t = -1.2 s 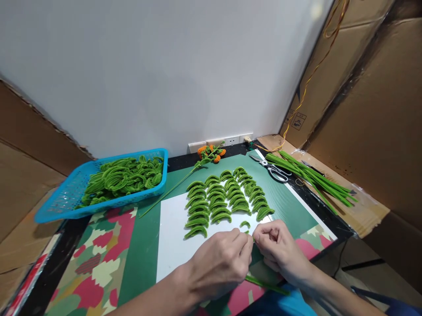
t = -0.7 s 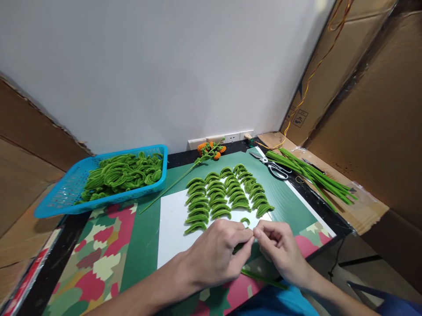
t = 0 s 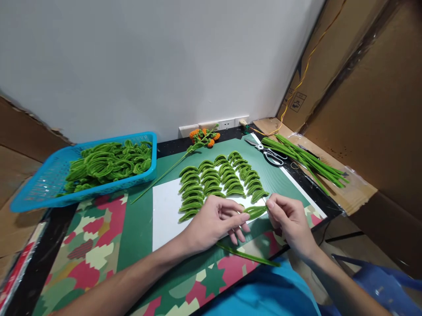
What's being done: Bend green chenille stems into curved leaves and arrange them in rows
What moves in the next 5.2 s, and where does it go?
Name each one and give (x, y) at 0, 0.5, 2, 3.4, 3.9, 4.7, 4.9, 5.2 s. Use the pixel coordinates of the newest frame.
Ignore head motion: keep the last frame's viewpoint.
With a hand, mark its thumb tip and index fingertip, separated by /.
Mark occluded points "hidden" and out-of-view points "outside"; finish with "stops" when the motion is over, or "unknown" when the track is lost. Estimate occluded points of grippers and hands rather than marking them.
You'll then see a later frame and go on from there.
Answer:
green chenille leaf: (255, 212) (257, 220) hidden (246, 228) (250, 228) (255, 228) (253, 232) (249, 226)
left hand: (257, 220)/(249, 224) (266, 239)/(259, 241) (267, 234)/(263, 243) (256, 216)/(251, 227) (265, 228)/(250, 228) (262, 231)/(257, 240) (261, 236)/(254, 248) (253, 227)/(247, 240)
right hand: (266, 200)/(274, 221) (260, 202)/(270, 229) (263, 231)/(247, 217) (260, 220)/(252, 220) (258, 225)/(255, 231) (265, 230)/(260, 237) (261, 231)/(259, 242) (253, 220)/(255, 237)

